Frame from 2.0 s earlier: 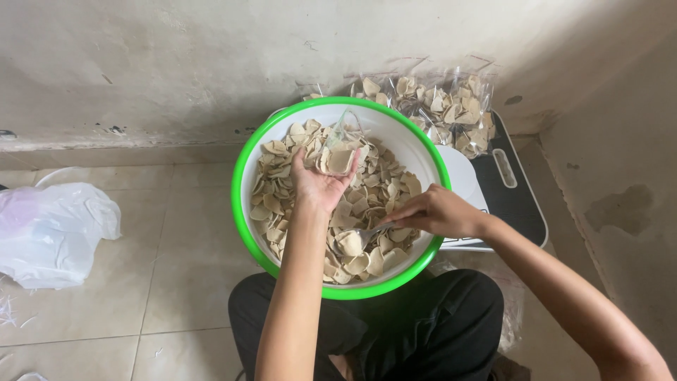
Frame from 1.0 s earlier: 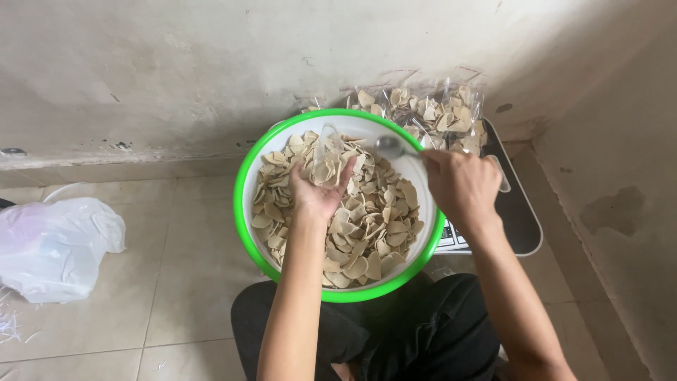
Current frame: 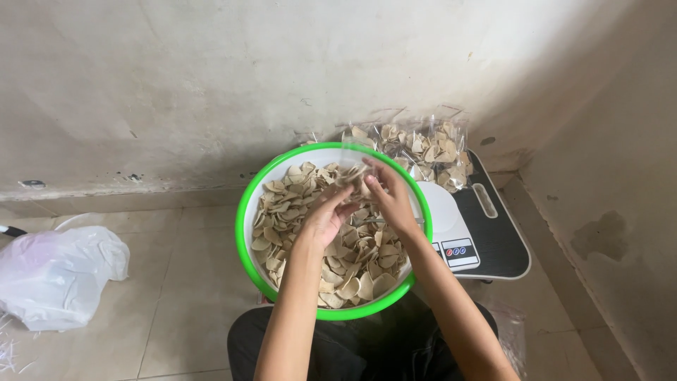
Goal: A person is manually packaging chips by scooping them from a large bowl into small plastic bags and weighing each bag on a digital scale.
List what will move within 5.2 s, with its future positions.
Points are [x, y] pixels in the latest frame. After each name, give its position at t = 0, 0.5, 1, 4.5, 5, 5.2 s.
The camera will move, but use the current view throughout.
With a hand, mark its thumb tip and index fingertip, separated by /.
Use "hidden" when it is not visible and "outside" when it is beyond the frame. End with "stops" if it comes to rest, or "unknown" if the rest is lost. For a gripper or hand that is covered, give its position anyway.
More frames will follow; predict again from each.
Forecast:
small clear bag of chips: [355, 180] [343, 171] [350, 174] [433, 197] stops
left hand: [352, 182]/[347, 176] [348, 182]/[334, 172] [347, 175]/[339, 167] [158, 355]/[159, 355] [161, 350]/[163, 365] [175, 349]/[174, 365]
right hand: [359, 179]/[361, 162] [350, 190]/[355, 168] [354, 187]/[359, 168] [515, 300]/[506, 299] [507, 295]/[503, 292] [498, 274]/[495, 270]

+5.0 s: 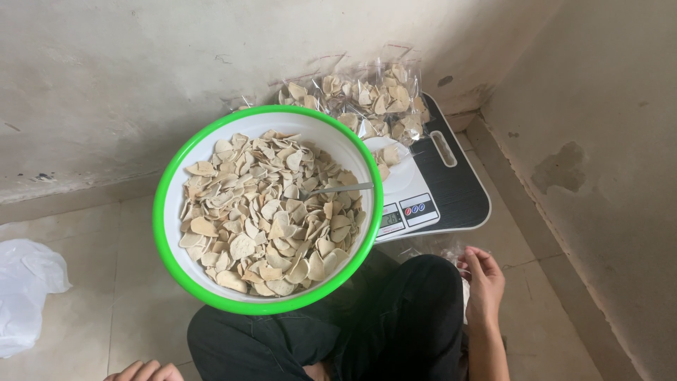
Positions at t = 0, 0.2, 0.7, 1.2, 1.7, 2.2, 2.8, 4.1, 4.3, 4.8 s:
metal spoon: [333, 189] [333, 189] [333, 189] [333, 189] [330, 193] [328, 196] [327, 167] [305, 131] [281, 122] [325, 123]
small clear bag of chips: [388, 158] [388, 158] [388, 162] [433, 137] [291, 216] [252, 160] [248, 161] [247, 169] [242, 165] [238, 163]
left hand: [113, 365]/outside [131, 360]/[132, 377] [108, 372]/outside [127, 373]/[132, 346] [302, 257]/[290, 194] [258, 188]/[243, 156] [256, 187]/[238, 158] [259, 193]/[242, 161] [256, 189]/[239, 158] [252, 189]/[232, 157]
right hand: [471, 253]/[467, 250] [460, 233]/[458, 229] [396, 176]/[402, 162] [431, 158]/[437, 151] [313, 219]/[313, 221] [328, 202]/[339, 192] [343, 169]/[350, 166] [316, 139]/[317, 129] [303, 125]/[307, 127] [344, 133]/[346, 132]

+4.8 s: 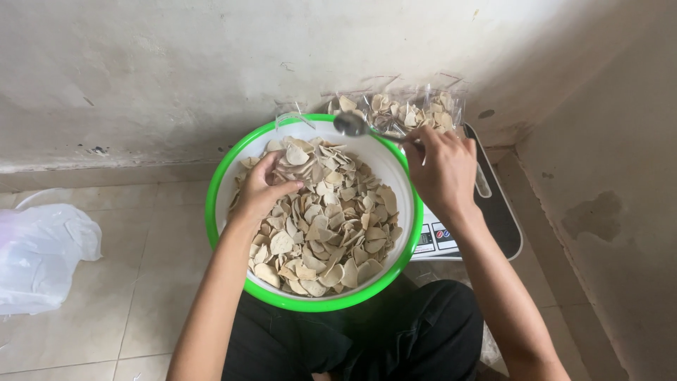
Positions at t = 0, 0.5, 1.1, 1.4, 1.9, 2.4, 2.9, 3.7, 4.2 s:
metal spoon: [378, 133] [356, 205] stops
small clear bag of chips: [294, 159] [303, 162] [330, 165] [380, 168] [407, 178] [484, 175] [453, 182] [436, 183] [436, 183]
left hand: [305, 185]/[290, 152] [304, 190]/[294, 154] [316, 191]/[311, 154] [287, 172]/[286, 170] [258, 159]/[269, 173] [104, 279]/[135, 252] [201, 343]/[201, 321] [203, 325]/[201, 317] [203, 327]/[201, 318]
right hand: [406, 145]/[408, 144] [343, 180]/[346, 159] [350, 165]/[353, 159] [394, 163]/[399, 156] [424, 173]/[430, 168] [501, 170]/[506, 171] [474, 170]/[474, 171] [481, 196]/[472, 194] [516, 287]/[509, 280]

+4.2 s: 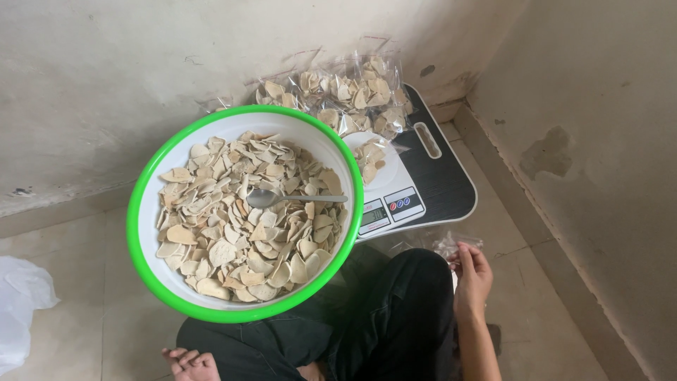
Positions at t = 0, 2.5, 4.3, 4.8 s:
small clear bag of chips: [369, 160] [264, 57] [271, 100] [271, 100]
right hand: [464, 248]/[457, 243] [282, 43]/[286, 46] [477, 235]/[472, 234] unknown

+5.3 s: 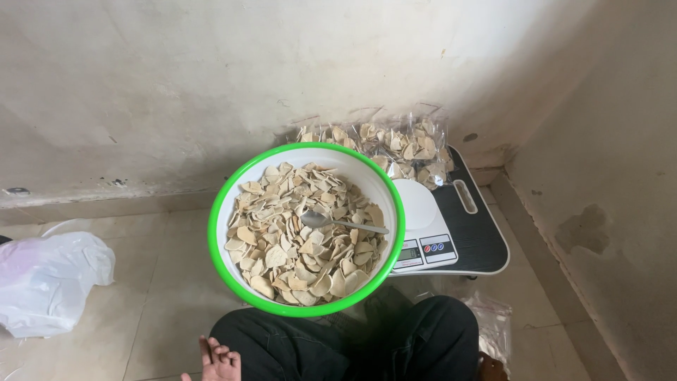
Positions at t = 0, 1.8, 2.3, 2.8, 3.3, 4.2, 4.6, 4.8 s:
empty clear plastic bag: hidden hidden hidden [490, 322] [456, 300] [355, 317] [355, 317] [349, 315]
left hand: [188, 366]/[202, 335] [182, 377]/[199, 340] [178, 378]/[196, 341] [179, 379]/[197, 342] outside/[258, 372] [334, 349]/[333, 347] stops

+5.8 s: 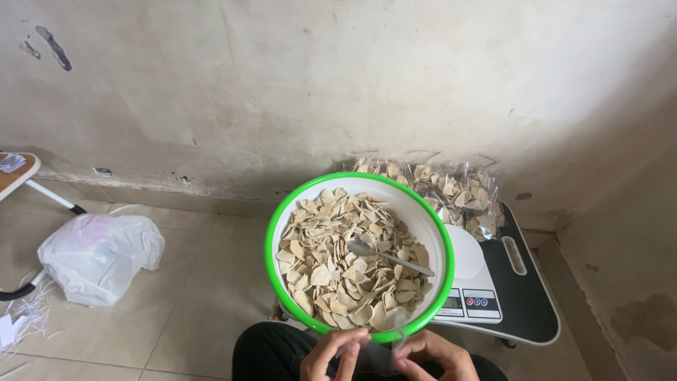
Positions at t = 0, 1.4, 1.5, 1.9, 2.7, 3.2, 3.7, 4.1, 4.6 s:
metal spoon: [388, 257] [388, 257] [388, 257] [388, 257] [388, 257] [388, 257] [383, 262] [384, 260] [414, 317]
empty clear plastic bag: [381, 344] [368, 234] [366, 232] [361, 242] [372, 248] [371, 246] [345, 228] [344, 237] [359, 228]
left hand: [356, 347]/[363, 337] [356, 221]/[357, 215] [355, 218]/[357, 211] [361, 203]/[360, 211] [386, 268]/[372, 196] [366, 250]/[372, 209] [359, 253]/[347, 210] [358, 257]/[348, 212] [363, 252]/[359, 210]
right hand: [402, 365]/[401, 356] [386, 230]/[384, 226] [384, 228]/[382, 225] [359, 246]/[352, 233] [374, 214]/[370, 218] [369, 209]/[363, 222] [397, 278]/[400, 268] [393, 263]/[399, 257] [428, 311]/[437, 310]

